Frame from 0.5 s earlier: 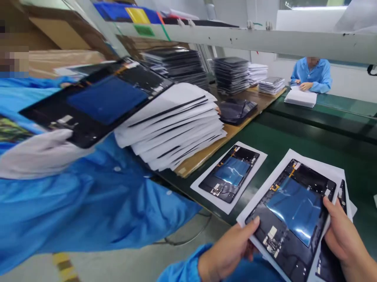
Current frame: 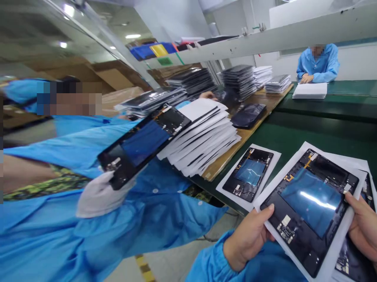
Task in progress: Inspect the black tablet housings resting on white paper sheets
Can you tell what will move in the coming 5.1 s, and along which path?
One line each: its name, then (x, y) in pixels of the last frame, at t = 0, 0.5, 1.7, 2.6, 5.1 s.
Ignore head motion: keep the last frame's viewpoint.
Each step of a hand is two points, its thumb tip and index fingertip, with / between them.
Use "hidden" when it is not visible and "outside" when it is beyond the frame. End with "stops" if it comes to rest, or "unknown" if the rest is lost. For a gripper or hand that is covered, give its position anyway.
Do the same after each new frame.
black tablet housing on white paper: (310, 208) (309, 206) (250, 177) stops
black tablet housing on white paper: (356, 255) (356, 255) (342, 228) (345, 223) (315, 233)
left hand: (276, 205)/(281, 212) (275, 211)/(279, 214) (308, 202)/(306, 213) (309, 195)/(305, 188) (292, 208)/(294, 212)
right hand: (344, 194)/(341, 183) (343, 197)/(341, 185) outside (372, 211)/(369, 204) (344, 210)/(347, 203)

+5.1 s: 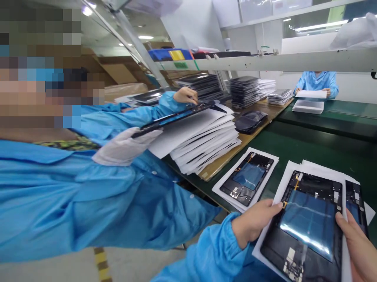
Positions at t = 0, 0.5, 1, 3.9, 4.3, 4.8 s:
black tablet housing on white paper: (307, 227) (252, 175) (249, 173) hidden hidden hidden
black tablet housing on white paper: (355, 205) (330, 224) (330, 224) (247, 174) stops
left hand: (288, 205)/(288, 211) (240, 170)/(240, 175) (291, 189)/(287, 200) (272, 174)/(271, 180) (298, 195)/(293, 205) (294, 193)/(295, 201)
right hand: (334, 209)/(337, 206) (369, 233)/(376, 234) (358, 223)/(360, 223) unknown

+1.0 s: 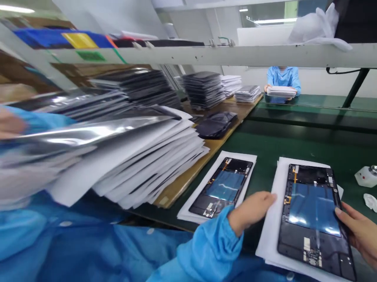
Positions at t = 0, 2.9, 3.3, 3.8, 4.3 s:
black tablet housing on white paper: (312, 215) (221, 188) stops
black tablet housing on white paper: hidden (309, 216) (308, 212) (310, 211) (311, 207)
left hand: (272, 192)/(270, 204) (251, 181)/(251, 186) (280, 196)/(277, 207) (276, 196)/(278, 202) (279, 197)/(291, 202)

